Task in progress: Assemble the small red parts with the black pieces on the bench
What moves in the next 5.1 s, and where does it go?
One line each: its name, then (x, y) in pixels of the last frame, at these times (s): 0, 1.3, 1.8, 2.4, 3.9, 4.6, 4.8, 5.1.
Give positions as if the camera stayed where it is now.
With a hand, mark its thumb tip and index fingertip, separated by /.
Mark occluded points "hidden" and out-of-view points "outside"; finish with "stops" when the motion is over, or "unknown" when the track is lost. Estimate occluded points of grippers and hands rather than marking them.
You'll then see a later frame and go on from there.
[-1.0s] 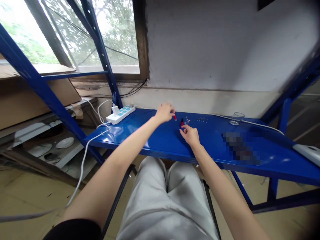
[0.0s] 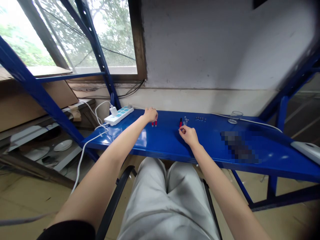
small red sleeve: (181, 124) (181, 124) (177, 126) (177, 125) (178, 132) (178, 132) (178, 131) (178, 126)
left hand: (156, 120)/(156, 120) (178, 128)/(182, 120) (177, 125)/(177, 125) (175, 125)/(175, 124) (177, 127)/(180, 124) (179, 134)/(180, 131) (176, 131)/(178, 131) (175, 128)/(178, 126)
right hand: (180, 130)/(179, 131) (186, 130)/(187, 128) (184, 128)/(186, 127) (184, 127)/(186, 127) (181, 130)/(182, 131) (185, 129)/(185, 129) stops

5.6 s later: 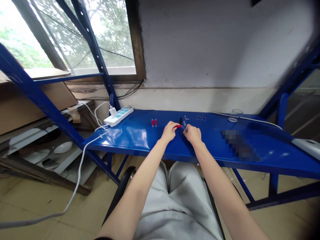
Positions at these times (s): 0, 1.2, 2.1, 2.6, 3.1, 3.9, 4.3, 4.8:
small red sleeve: (178, 126) (183, 127) (181, 127) (166, 120) (160, 123) stops
left hand: (175, 127)/(181, 126) (181, 130)/(184, 120) (178, 127)/(179, 127) (167, 119)/(167, 118) (160, 121)/(160, 121) (158, 120)/(159, 121) (159, 121)/(160, 121) (161, 121)/(160, 121)
right hand: (186, 131)/(186, 130) (183, 129)/(184, 129) (182, 129)/(181, 127) (179, 129)/(179, 125) (179, 129)/(178, 127) (179, 130)/(178, 127) (180, 129)/(178, 127) (185, 129)/(183, 130)

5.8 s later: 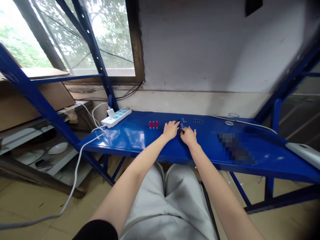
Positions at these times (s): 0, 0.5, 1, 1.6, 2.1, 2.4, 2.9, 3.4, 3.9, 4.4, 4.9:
small black sleeve: (178, 125) (176, 126) (168, 127) (169, 128) (168, 127) (168, 127) (171, 127) (171, 128) (177, 128) stops
left hand: (178, 127)/(180, 122) (177, 125)/(177, 126) (171, 128)/(170, 126) (172, 128)/(173, 127) (170, 127)/(171, 126) (170, 127)/(170, 125) (172, 127)/(173, 124) (174, 128)/(175, 126) (175, 129)/(176, 127) (177, 130)/(177, 129) (178, 130)/(178, 128)
right hand: (182, 132)/(180, 130) (180, 131)/(180, 128) (179, 129)/(180, 126) (179, 129)/(179, 128) (184, 125)/(183, 124) (184, 125)/(182, 124) (187, 122)/(186, 123) unknown

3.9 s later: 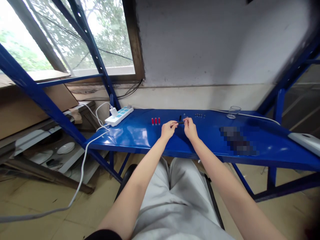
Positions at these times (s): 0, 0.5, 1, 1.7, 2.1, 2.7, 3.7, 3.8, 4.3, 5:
small black sleeve: (178, 123) (179, 124) (181, 124) (166, 120) (163, 121) (163, 121) hidden hidden (162, 120) (162, 120)
left hand: (177, 124)/(178, 123) (178, 125)/(179, 124) (180, 125)/(180, 123) (167, 117)/(167, 118) (164, 118)/(165, 119) (162, 118)/(164, 119) (169, 120)/(171, 114) (173, 119)/(175, 113) (178, 124)/(181, 113) (177, 121)/(178, 120)
right hand: (186, 120)/(183, 121) (185, 122)/(182, 122) (186, 122)/(182, 122) (184, 122)/(182, 121) (184, 122)/(182, 121) (184, 122)/(182, 122) (190, 121)/(187, 118) (191, 122)/(189, 117) (187, 125)/(185, 120) (185, 122)/(186, 119)

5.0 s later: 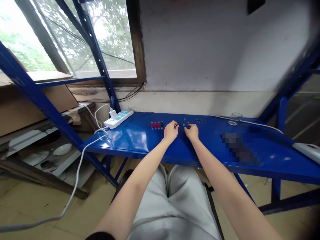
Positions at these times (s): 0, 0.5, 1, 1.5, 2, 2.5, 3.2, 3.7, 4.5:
right hand: (186, 128)/(187, 125) (181, 125)/(184, 126) (183, 124)/(183, 124) (185, 130)/(184, 129) (185, 130)/(185, 130) (187, 130)/(186, 131) (186, 129)/(185, 129) stops

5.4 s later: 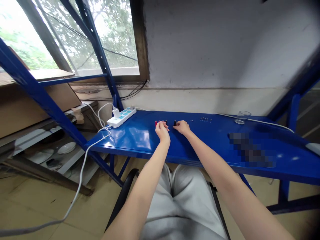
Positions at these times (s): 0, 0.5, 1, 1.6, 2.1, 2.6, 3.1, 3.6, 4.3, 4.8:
small black sleeve: (175, 123) (170, 124) (171, 124) (171, 124) (171, 124) (171, 124) (171, 125) (184, 125) stops
left hand: (160, 121)/(165, 124) (160, 123)/(164, 124) (182, 128)/(181, 134) (181, 128)/(180, 134) (164, 122)/(168, 126) (163, 123)/(166, 126) unknown
right hand: (174, 127)/(175, 128) (170, 129)/(171, 128) (185, 126)/(183, 127) (184, 127)/(182, 128) (184, 126)/(182, 128) (170, 128)/(173, 127) (169, 128)/(170, 127) (182, 126)/(182, 126) (184, 128)/(184, 124) (189, 125)/(184, 127)

